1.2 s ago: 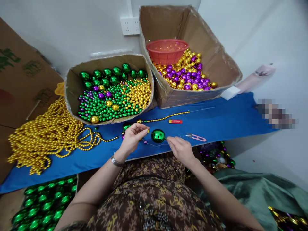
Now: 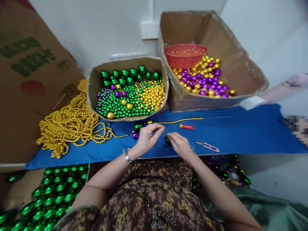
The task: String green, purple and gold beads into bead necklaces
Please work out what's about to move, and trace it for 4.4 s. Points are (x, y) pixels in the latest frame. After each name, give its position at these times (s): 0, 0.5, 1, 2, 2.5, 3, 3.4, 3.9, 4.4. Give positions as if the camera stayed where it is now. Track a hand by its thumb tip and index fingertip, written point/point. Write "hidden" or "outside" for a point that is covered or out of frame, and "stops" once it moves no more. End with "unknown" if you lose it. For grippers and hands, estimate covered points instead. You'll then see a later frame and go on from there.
large green bead: (168, 139) (172, 141) (173, 140) hidden hidden hidden (144, 137) stops
small gold bead: hidden hidden hidden (176, 138) hidden hidden hidden (154, 141) (154, 141)
long threaded beading needle: hidden hidden (170, 134) (223, 102) outside (274, 50) (283, 57) (230, 96) (195, 108)
left hand: (163, 130)/(165, 129) (159, 129)/(161, 126) (169, 142)/(171, 134) (152, 139)/(152, 132) (177, 118)/(178, 117) (186, 128)/(193, 128) (177, 135)/(175, 139) (149, 120)/(151, 119) (137, 115)/(136, 115)
right hand: (169, 137)/(164, 134) (174, 132)/(170, 132) (175, 133)/(171, 132) outside (260, 93)/(245, 97) (246, 85)/(233, 89) (243, 95)/(235, 98) (220, 113)/(214, 114) (194, 124)/(189, 123)

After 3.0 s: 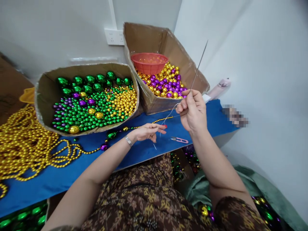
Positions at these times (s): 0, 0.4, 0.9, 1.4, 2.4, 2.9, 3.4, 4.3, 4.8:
long threaded beading needle: (199, 66) (205, 71) (183, 99) (162, 110) (124, 145) (125, 144) (126, 144) (129, 138) (131, 133)
small green bead: (76, 140) (76, 140) (76, 140) hidden hidden (104, 140) (106, 140) (126, 136) (136, 136)
medium purple bead: (91, 102) (91, 102) (91, 102) (91, 102) (91, 102) (91, 102) (91, 102) (91, 102) (98, 109)
left hand: (159, 130)/(165, 128) (153, 137)/(153, 141) (124, 128)/(125, 127) (109, 124)/(109, 125) (82, 141)/(83, 139) (104, 138)/(108, 135) (105, 138)/(109, 135) (97, 117)/(99, 114) (99, 103)/(98, 101)
right hand: (189, 90)/(184, 93) (190, 97)/(186, 100) (179, 113)/(176, 114) (163, 124)/(160, 125) (137, 147)/(132, 147) (137, 148)/(134, 147) (139, 147)/(137, 146) (142, 143)/(138, 142) (142, 138)/(138, 137)

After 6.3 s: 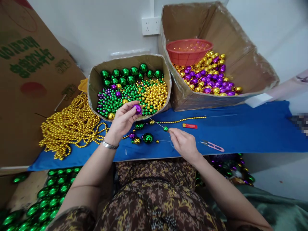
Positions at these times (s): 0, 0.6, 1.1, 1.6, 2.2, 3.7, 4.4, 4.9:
long threaded beading needle: (160, 124) (158, 125) (157, 128) (158, 130) (157, 123) stops
medium purple bead: (138, 110) (140, 112) (147, 121) (151, 127) (163, 127) (162, 124) stops
medium gold bead: (131, 106) (131, 106) (131, 106) (131, 106) (131, 106) (131, 106) (136, 105) (141, 106)
left hand: (138, 109)/(139, 103) (138, 110)/(140, 106) (150, 123)/(149, 115) (155, 131)/(152, 121) (140, 108)/(142, 107) (106, 101)/(107, 99) (138, 105)/(139, 103) (140, 105)/(142, 103)

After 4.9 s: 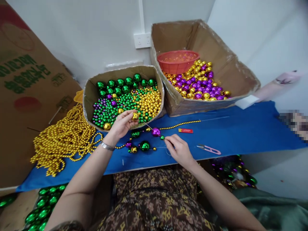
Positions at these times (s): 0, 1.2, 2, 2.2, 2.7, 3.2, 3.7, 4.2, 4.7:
long threaded beading needle: (152, 129) (155, 127) (155, 128) (156, 127) (157, 127) (160, 123) (162, 135) (162, 134) (161, 139)
small green bead: (162, 137) (165, 137) (165, 137) (167, 137) (167, 137) (169, 133) (165, 137) (164, 137) (158, 136)
medium purple bead: (156, 132) (159, 131) (159, 132) (161, 131) (161, 131) (163, 127) (159, 131) (159, 131) (151, 128)
medium gold bead: (135, 116) hidden hidden hidden hidden (117, 126) stops
left hand: (134, 114)/(136, 112) (127, 119)/(132, 116) (137, 115)/(139, 114) (137, 115)/(139, 114) (136, 115)/(138, 112) (141, 114)/(143, 111) (156, 131)/(159, 125) (159, 132)/(160, 124) (149, 125)/(152, 124)
right hand: (166, 141)/(163, 141) (168, 140)/(166, 140) (169, 140)/(166, 140) (170, 140)/(167, 140) (170, 140)/(168, 140) (172, 137)/(170, 138) (169, 140)/(166, 140) (167, 140)/(165, 137) (169, 146)/(162, 139)

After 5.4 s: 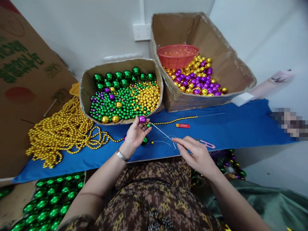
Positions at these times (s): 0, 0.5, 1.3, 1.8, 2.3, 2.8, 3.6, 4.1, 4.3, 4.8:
long threaded beading needle: (161, 132) (160, 133) (157, 131) (155, 132) (156, 126) (153, 126) (151, 125) (150, 126) (150, 127) (150, 130)
small green bead: (149, 125) (152, 128) (146, 123) (147, 124) (159, 129) (156, 129) (154, 127) (153, 129) (152, 129) (152, 131)
medium purple bead: (142, 119) (148, 122) (163, 137) (161, 137) (164, 134) (161, 133) (159, 132) (159, 134) stops
medium gold bead: (119, 105) (119, 105) (119, 105) (119, 105) (119, 105) (118, 105) (134, 114) (137, 117) (139, 120) (143, 126)
left hand: (138, 115)/(144, 118) (146, 120)/(149, 119) (145, 122)/(143, 115) (147, 125)/(142, 116) (118, 105)/(118, 102) (117, 105)/(116, 102) (132, 112)/(137, 108) (135, 115)/(138, 112) (140, 120)/(142, 115) (146, 128)/(147, 120)
right hand: (179, 145)/(171, 139) (172, 143)/(165, 138) (172, 143)/(168, 141) (170, 143)/(166, 141) (171, 140)/(168, 139) (167, 139)/(165, 139) (166, 138)/(163, 138) stops

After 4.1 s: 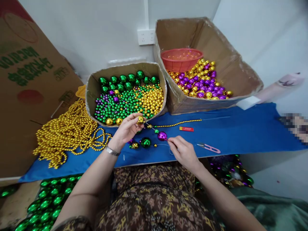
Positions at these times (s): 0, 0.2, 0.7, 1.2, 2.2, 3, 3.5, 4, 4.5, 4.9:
medium gold bead: (141, 120) (143, 123) (146, 129) (146, 129) (145, 130) (145, 130) (144, 130) (139, 125) stops
left hand: (140, 118)/(142, 115) (144, 123)/(146, 118) (150, 131)/(151, 123) (150, 132)/(150, 124) (149, 132)/(150, 124) (149, 132)/(148, 124) (149, 133)/(149, 125) (144, 128)/(144, 120) stops

